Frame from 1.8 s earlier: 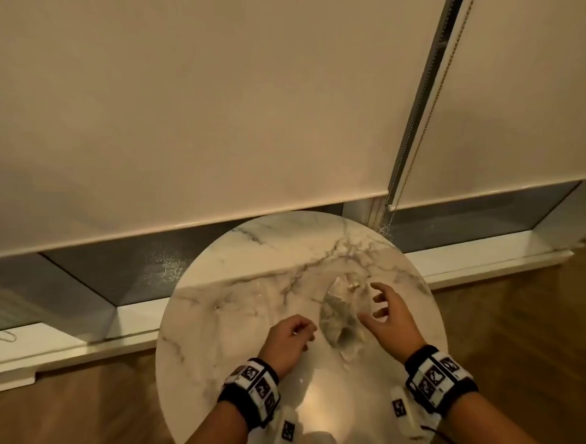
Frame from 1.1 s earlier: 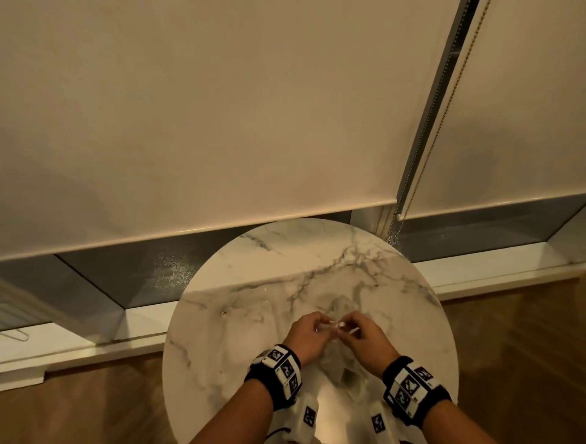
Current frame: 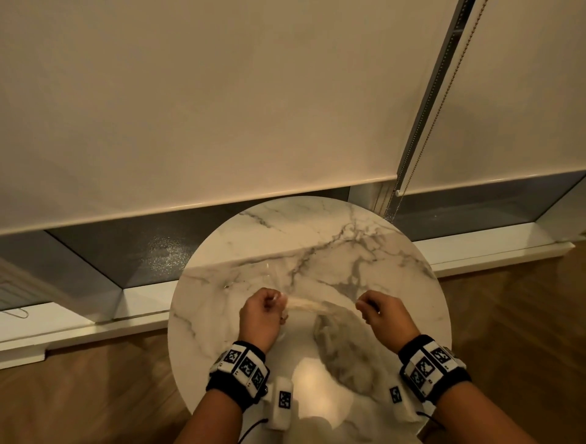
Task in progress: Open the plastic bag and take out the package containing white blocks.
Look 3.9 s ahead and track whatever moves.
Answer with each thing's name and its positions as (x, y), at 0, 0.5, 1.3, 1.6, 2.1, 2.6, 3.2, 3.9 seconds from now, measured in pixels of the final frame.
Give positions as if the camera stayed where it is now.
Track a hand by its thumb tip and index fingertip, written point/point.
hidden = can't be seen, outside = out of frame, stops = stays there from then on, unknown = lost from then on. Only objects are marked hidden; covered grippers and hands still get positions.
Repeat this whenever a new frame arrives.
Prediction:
clear plastic bag: (342, 343) (339, 336) (339, 344) (343, 319) (342, 264) (329, 280) stops
left hand: (282, 299)/(283, 304) (309, 285)/(314, 287) (343, 302)/(331, 305) (325, 270)/(321, 274) (334, 272)/(330, 266) (333, 300)/(341, 298) (270, 277)/(273, 284) (317, 298)/(327, 294)
right hand: (358, 303)/(360, 314) (324, 309)/(325, 314) (341, 308)/(351, 317) (360, 270)/(365, 278) (361, 261)/(357, 258) (333, 302)/(331, 291) (394, 294)/(387, 286) (339, 309)/(319, 300)

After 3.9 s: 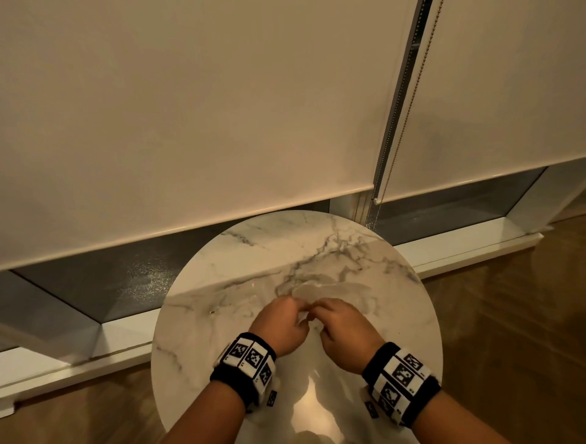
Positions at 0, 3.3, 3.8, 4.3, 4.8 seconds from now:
clear plastic bag: (319, 295) (360, 318) (348, 317) (336, 316) (340, 311)
left hand: (305, 317)/(315, 311) (329, 311)/(321, 301) unknown

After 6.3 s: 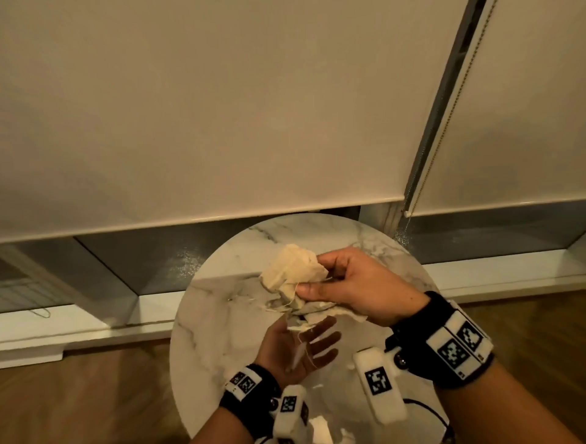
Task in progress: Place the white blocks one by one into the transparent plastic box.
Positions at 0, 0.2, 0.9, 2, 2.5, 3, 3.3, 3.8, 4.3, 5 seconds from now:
bunch of white blocks: (298, 286) (266, 290) (229, 321) (209, 314) (190, 317) (208, 344) (204, 355) (211, 367) stops
small white block: hidden hidden hidden (209, 295) (243, 274) (241, 319) (239, 329) (248, 343) (253, 328) (260, 307)
left hand: (301, 313)/(329, 322) (272, 303)/(299, 307) (236, 300)/(254, 306) (203, 295)/(213, 292) (182, 301)/(190, 298) (203, 322)/(221, 327) (199, 329)/(215, 334) (205, 342)/(223, 346) stops
right hand: (301, 293)/(289, 281) (260, 292)/(266, 290) (224, 321)/(235, 309) (231, 306)/(226, 290) (265, 277)/(265, 264) (257, 327)/(254, 318) (252, 337)/(254, 323) (267, 338)/(266, 340) (286, 305)/(281, 308) (286, 304)/(284, 295)

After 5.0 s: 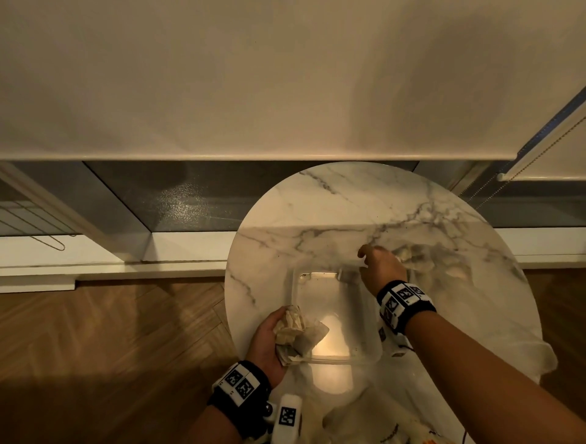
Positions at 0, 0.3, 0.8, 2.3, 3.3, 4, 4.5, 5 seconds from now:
bunch of white blocks: (297, 335) (295, 323) (287, 318) (280, 313) (290, 301) (288, 303) (284, 303) (262, 296)
small white block: hidden hidden (330, 304) (348, 276) stops
left hand: (289, 310)/(304, 311) (292, 297)/(313, 299) (282, 292)/(299, 296) (273, 287)/(288, 289) (278, 283)/(296, 284) (284, 287)/(302, 286) (275, 282)/(295, 280) (254, 279)/(270, 277)
right hand: (365, 268)/(361, 257) (325, 284)/(329, 292) (337, 295)/(341, 294) (353, 263)/(355, 261) (307, 304)/(311, 306) (300, 296)/(300, 293) (302, 290)/(290, 292) (317, 281)/(307, 276)

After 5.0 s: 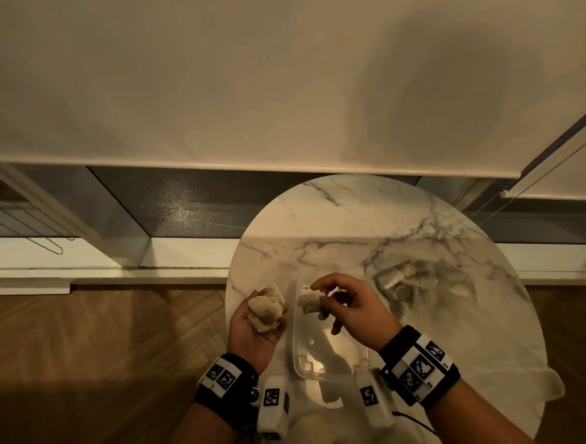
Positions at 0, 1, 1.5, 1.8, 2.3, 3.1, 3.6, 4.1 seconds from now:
bunch of white blocks: (266, 309) (250, 314) (253, 317) (254, 319) (269, 314) (274, 324) (263, 314) (258, 310)
small white block: (309, 299) (305, 292) (304, 288) (306, 286) (306, 286) (306, 286) (306, 286) hidden
small white block: hidden hidden hidden hidden hidden (279, 309) (318, 300) (308, 296)
left hand: (258, 292)/(275, 291) (244, 299)/(255, 294) (244, 302)/(257, 299) (244, 304)/(258, 301) (261, 298)/(276, 295) (273, 302)/(286, 297) (258, 299)/(269, 298) (252, 293)/(263, 292)
right hand: (323, 297)/(313, 291) (316, 287)/(311, 283) (319, 279)/(316, 280) (313, 276)/(312, 269) (283, 304)/(283, 293) (286, 303)/(285, 305) (321, 293)/(322, 296) (313, 290)/(312, 289)

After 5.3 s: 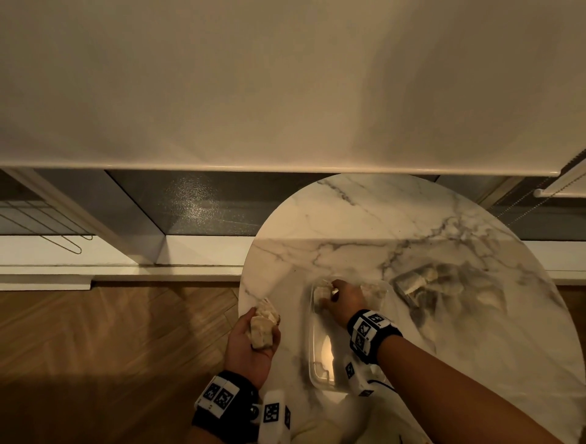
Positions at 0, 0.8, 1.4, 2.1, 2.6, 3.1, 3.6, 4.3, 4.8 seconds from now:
bunch of white blocks: (264, 325) (271, 334) (269, 333) (281, 325) (305, 320) (282, 321) (269, 322) (258, 327) (259, 334)
small white block: hidden hidden hidden hidden hidden (324, 302) (321, 317) (321, 300) (321, 301)
left hand: (257, 308)/(266, 308) (265, 316)/(277, 317) (263, 316)/(274, 316) (274, 307)/(287, 305) (303, 300)/(323, 297) (275, 306)/(289, 302) (263, 308)/(275, 304) (250, 313)/(261, 309) (250, 320)/(263, 314)
right hand: (320, 301)/(324, 291) (328, 292)/(325, 302) (326, 302)/(330, 295) (320, 308)/(326, 315) (310, 320)/(311, 318) (333, 302)/(334, 302) (321, 314)/(327, 314) (325, 298)/(327, 297) (325, 296)/(332, 293)

